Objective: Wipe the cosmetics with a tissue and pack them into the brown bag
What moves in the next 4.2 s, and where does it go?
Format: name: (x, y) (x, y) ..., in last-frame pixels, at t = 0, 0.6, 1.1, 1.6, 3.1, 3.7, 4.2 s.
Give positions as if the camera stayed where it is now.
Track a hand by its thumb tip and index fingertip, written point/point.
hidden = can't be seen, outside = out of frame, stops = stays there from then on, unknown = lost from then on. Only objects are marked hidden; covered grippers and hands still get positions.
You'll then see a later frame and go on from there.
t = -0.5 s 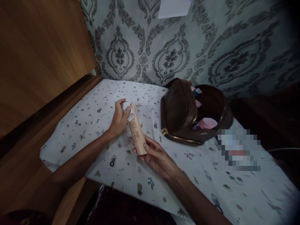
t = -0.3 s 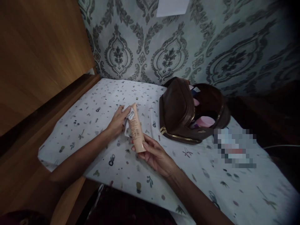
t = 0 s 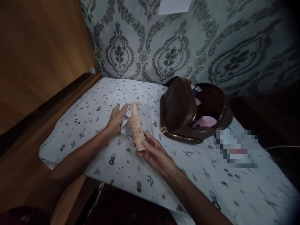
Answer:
peach cosmetic tube: (136, 128) (148, 121) (145, 130) (148, 125) (151, 123) (143, 131) (138, 136)
white tissue: (126, 119) (145, 136) (134, 123) (139, 126) (146, 141) (129, 117) (126, 117)
left hand: (131, 103)/(128, 107) (154, 141)/(150, 120) (135, 107)/(141, 112) (147, 122)/(143, 115) (155, 146)/(152, 124) (132, 103)/(132, 111) (132, 103)/(133, 110)
right hand: (142, 141)/(138, 130) (150, 132)/(146, 127) (148, 131)/(140, 138) (153, 129)/(147, 130) (156, 127)/(146, 128) (150, 131)/(142, 137) (144, 134)/(139, 142)

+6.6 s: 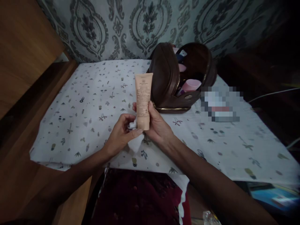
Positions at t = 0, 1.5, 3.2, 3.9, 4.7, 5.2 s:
peach cosmetic tube: (143, 101) (175, 104) (191, 60) (185, 71) (187, 67) (187, 67)
white tissue: (135, 139) hidden (159, 97) (140, 116) (123, 96) (116, 89)
left hand: (142, 129)/(136, 120) (148, 73)/(154, 66) (174, 83)/(165, 95) (165, 100)/(157, 108) (118, 86)/(115, 85) (118, 92)/(115, 87)
right hand: (146, 100)/(141, 101) (197, 147)/(187, 99) (186, 61)/(185, 56) (179, 65)/(184, 66) unknown

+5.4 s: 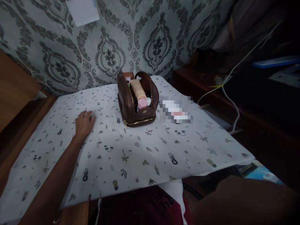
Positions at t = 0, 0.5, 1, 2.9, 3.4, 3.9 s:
left hand: (94, 116)/(91, 112) (93, 117)/(91, 112) (93, 117)/(91, 112) (97, 115)/(92, 111) (110, 90)/(108, 85) (120, 81)/(121, 75)

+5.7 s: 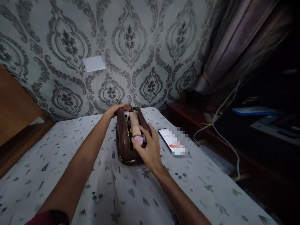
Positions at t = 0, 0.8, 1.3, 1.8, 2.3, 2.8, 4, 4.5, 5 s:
right hand: (133, 139)/(138, 127) (135, 139)/(138, 127) (135, 139)/(138, 127) (133, 139)/(138, 127) (134, 140)/(138, 128) (133, 146)/(139, 130) (145, 128)/(144, 118) (136, 117)/(138, 112) (135, 117)/(135, 113)

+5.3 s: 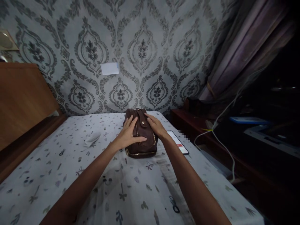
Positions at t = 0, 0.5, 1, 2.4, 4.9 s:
left hand: (146, 139)/(138, 117) (146, 136)/(136, 116) (146, 136)/(136, 116) (131, 134)/(131, 117) (142, 105)/(140, 105)
right hand: (146, 118)/(143, 113) (147, 118)/(143, 115) (151, 122)/(147, 117) (132, 131)/(145, 124) (134, 131)/(145, 122)

